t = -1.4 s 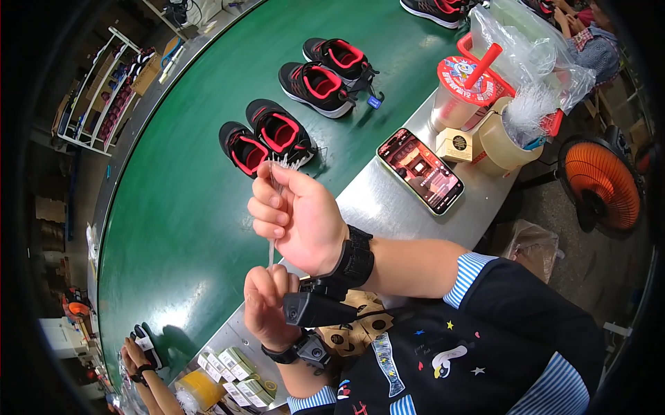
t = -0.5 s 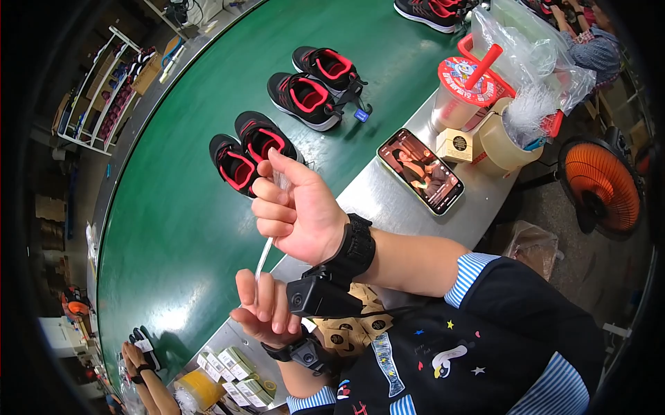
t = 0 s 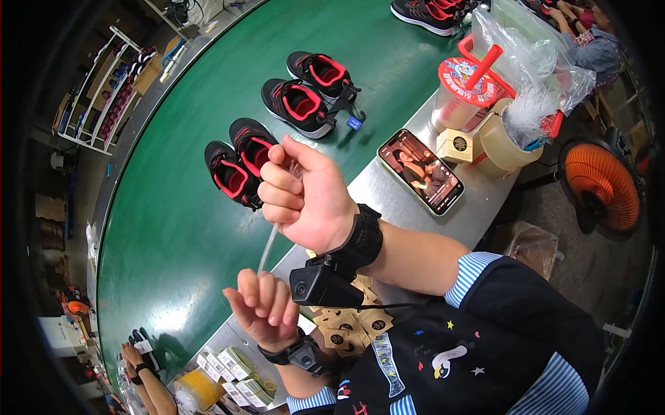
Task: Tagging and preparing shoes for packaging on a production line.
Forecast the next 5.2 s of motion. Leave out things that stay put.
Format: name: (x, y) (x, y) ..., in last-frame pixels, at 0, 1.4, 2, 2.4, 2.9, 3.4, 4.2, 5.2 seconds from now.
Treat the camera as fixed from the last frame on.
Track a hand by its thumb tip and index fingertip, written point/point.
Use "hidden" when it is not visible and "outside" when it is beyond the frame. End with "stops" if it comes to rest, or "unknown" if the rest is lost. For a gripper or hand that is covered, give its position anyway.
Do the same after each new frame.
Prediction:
bundle of clear plastic tag fasteners: (292, 174) (246, 195) (257, 192) (261, 197) (241, 219) (234, 234) (233, 226) (311, 265)
left hand: (221, 288)/(249, 303) (286, 285)/(292, 298) (297, 285)/(296, 292) (287, 291)/(283, 293) outside outside/(260, 406) (253, 407)/(247, 389) (361, 365)/(364, 355)
right hand: (287, 135)/(284, 155) (245, 210)/(227, 200) (250, 211)/(239, 199) (250, 209)/(238, 204) (234, 215)/(212, 219) (235, 231)/(212, 236) (238, 231)/(218, 234) (297, 279)/(289, 273)

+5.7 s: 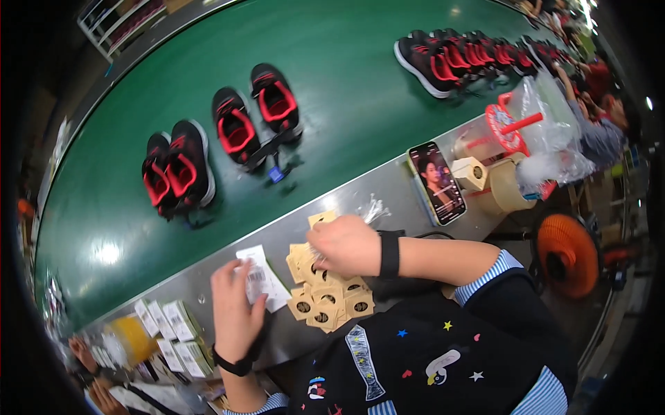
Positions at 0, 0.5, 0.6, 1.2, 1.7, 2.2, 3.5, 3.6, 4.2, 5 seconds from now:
bundle of clear plastic tag fasteners: (315, 255) (313, 259) (314, 260) (321, 223) (325, 231) (321, 227) (250, 136) (241, 139) (206, 153) (197, 146)
white barcode tag: (255, 270) (257, 273) (258, 272) (297, 253) (306, 224) (307, 218) hidden hidden hidden (242, 153)
left hand: (266, 301)/(256, 272) (238, 274)/(237, 266) (237, 271)/(238, 265) (270, 251)/(268, 238) (287, 234)/(283, 223) (296, 233)/(295, 224) (215, 184)/(205, 171) (218, 146)/(210, 144) (199, 158)/(197, 157) (187, 169)/(184, 174)
right hand: (320, 265)/(325, 243) (322, 264)/(326, 251) (322, 265)/(326, 251) (311, 229)/(304, 223) (317, 227)/(297, 202) (312, 225)/(294, 196) (245, 142)/(248, 143) (238, 142)/(243, 143) (214, 156)/(215, 157) (202, 166)/(202, 164)

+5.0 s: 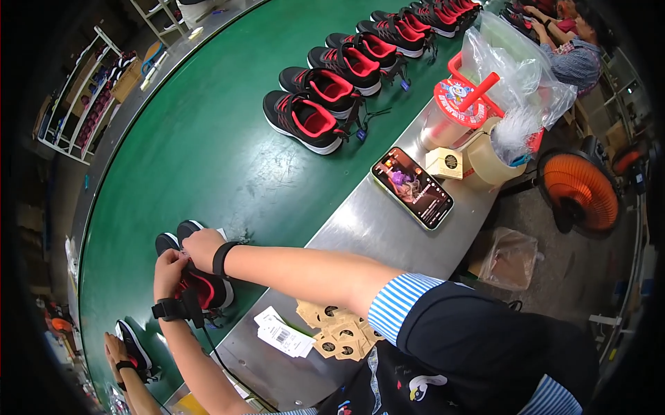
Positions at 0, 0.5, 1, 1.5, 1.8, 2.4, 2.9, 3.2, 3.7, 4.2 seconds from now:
bundle of clear plastic tag fasteners: (182, 240) (175, 239) (177, 250) (166, 245) (259, 250) (309, 278) (309, 271) (297, 255) (315, 259) (318, 268)
white barcode tag: (219, 234) (190, 262) (179, 267) (179, 277) (175, 299) stops
white barcode tag: (282, 335) (282, 335) (282, 335) (282, 335) (282, 335) (273, 327) (315, 311) (305, 304) (301, 293) (299, 288)
brown hexagonal paper tag: hidden hidden hidden hidden hidden (320, 288) (324, 285) (297, 280) hidden hidden
left hand: (185, 259)/(184, 264) (174, 257)/(177, 255) (182, 272)/(171, 263) (204, 293)/(178, 280) (291, 344)/(262, 325) (266, 327)/(261, 318) (306, 305)/(309, 295) (295, 295)/(287, 279) (288, 285)/(278, 286) (290, 286)/(280, 287)
right hand: (194, 254)/(194, 252) (175, 253)/(178, 249) (183, 261)/(183, 259) (165, 246)/(169, 256) (261, 268)/(257, 257) (323, 281)/(321, 272) (325, 274)/(312, 267) (303, 266)/(290, 258) (308, 272)/(304, 265) (316, 278)/(307, 268)

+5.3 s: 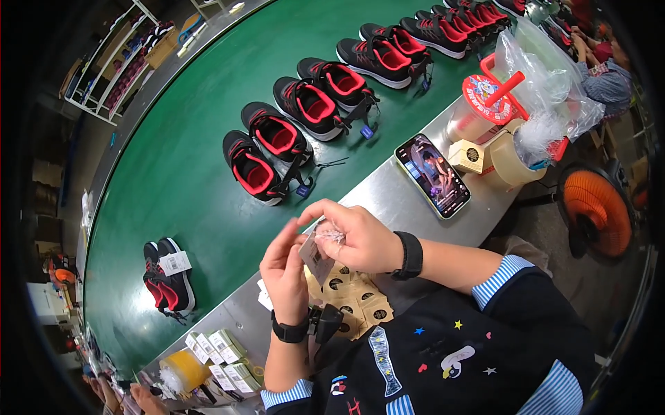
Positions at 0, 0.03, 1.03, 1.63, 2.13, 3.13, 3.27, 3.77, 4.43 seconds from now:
bundle of clear plastic tag fasteners: (330, 236) (332, 237) (361, 172) (234, 184) (214, 200) (207, 197) (208, 201) hidden hidden
white barcode tag: (316, 256) (315, 260) (376, 215) hidden hidden (203, 215) (204, 217) (203, 216) (143, 267)
pair of black and red sneakers: (265, 150) (265, 150) (226, 173) (141, 268) (141, 268) hidden hidden hidden hidden
pair of black and red sneakers: (322, 96) (322, 96) (288, 123) (207, 216) (214, 222) (201, 240) (200, 243) (176, 253) (138, 297)
pair of black and red sneakers: (384, 56) (384, 56) (384, 56) (384, 56) (384, 56) (384, 56) (384, 56) (384, 56) (293, 87)
pair of black and red sneakers: (439, 31) (439, 31) (439, 31) (439, 31) (439, 31) (439, 31) (439, 31) (439, 31) (381, 55)
left hand: (300, 246)/(301, 239) (298, 244)/(300, 237) (306, 155)/(286, 145) (216, 204)/(207, 195) (213, 207)/(210, 206) (203, 220)/(202, 215) (206, 223)/(197, 213) (208, 212)/(193, 199) (363, 121)/(346, 105)
right hand: (321, 237)/(310, 226) (321, 237)/(308, 227) (338, 183)/(337, 184) (234, 189)/(237, 189) (223, 205)/(226, 200) (208, 208)/(206, 207) (209, 214)/(210, 212) (205, 169)/(210, 168) (412, 69)/(418, 55)

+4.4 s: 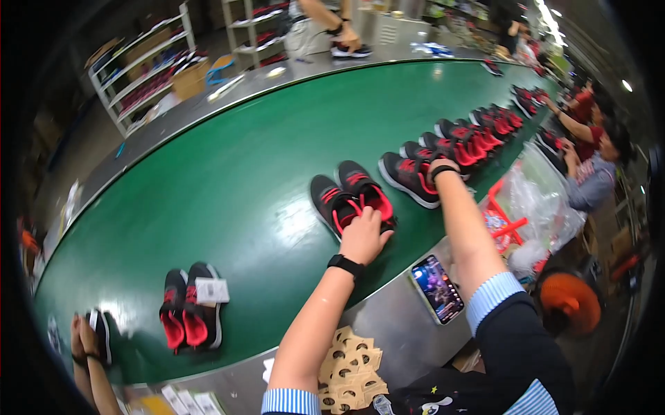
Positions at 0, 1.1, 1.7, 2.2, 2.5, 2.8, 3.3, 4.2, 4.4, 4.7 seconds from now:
bundle of clear plastic tag fasteners: hidden (335, 337) (328, 318) (317, 325) (307, 328) (302, 324) (279, 255) (236, 251) (227, 254) (229, 247)
white barcode tag: (288, 374) (288, 374) (318, 347) (300, 340) (300, 340) (296, 342) (293, 290) hidden hidden hidden
brown hexagonal paper tag: hidden (338, 348) (310, 335) hidden hidden hidden hidden hidden hidden hidden
pair of black and red sneakers: (351, 199) (181, 312) stops
pair of black and red sneakers: (416, 174) (262, 306) (262, 306) (262, 306) (262, 306) (262, 306) (262, 306) (247, 285) (245, 291) (242, 300)
left hand: (389, 232)/(377, 215) (282, 377)/(267, 367) (308, 349)/(305, 336) (294, 337)/(286, 330) (292, 337)/(285, 331) (283, 336)/(282, 324) (252, 262)/(248, 252) (229, 256)/(229, 257) (208, 246)/(211, 249) (217, 261)/(222, 258)
right hand: (431, 183)/(438, 169) (343, 348)/(345, 333) (327, 328)/(321, 323) (309, 331)/(310, 325) (301, 331)/(302, 322) (295, 329)/(292, 322) (267, 270)/(272, 272) (240, 257)/(242, 257) (235, 258)/(234, 253) (230, 254)/(229, 250)

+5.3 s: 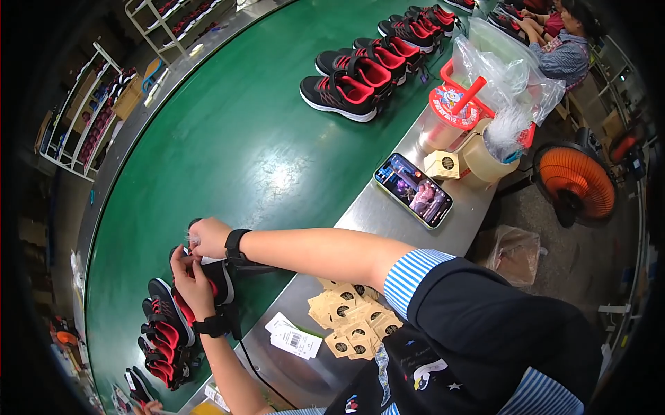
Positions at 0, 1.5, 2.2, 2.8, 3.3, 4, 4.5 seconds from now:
bundle of clear plastic tag fasteners: (193, 240) (190, 266) hidden hidden hidden (251, 227) (298, 252)
white barcode tag: (187, 251) (188, 271) (197, 279) (188, 286) stops
pair of black and red sneakers: (208, 276) (189, 296) (184, 301) (176, 324) stops
pair of black and red sneakers: (344, 87) (344, 87) (344, 87) (344, 87) (210, 208) (196, 276) (196, 276)
pair of black and red sneakers: (381, 60) (381, 60) (359, 72) (352, 84) (256, 169) (250, 191) (250, 191)
left hand: (195, 261)/(185, 246) (192, 278)/(185, 274) (187, 289)/(185, 289) (206, 268)/(179, 254) (249, 226)/(227, 210) (268, 324)/(242, 303) (287, 340)/(268, 331)
right hand: (197, 251)/(197, 249) (200, 275)/(199, 271) (326, 68)/(331, 61) (365, 90)/(368, 78) (271, 177)/(276, 166) (267, 245)/(259, 222) (317, 266)/(315, 249)

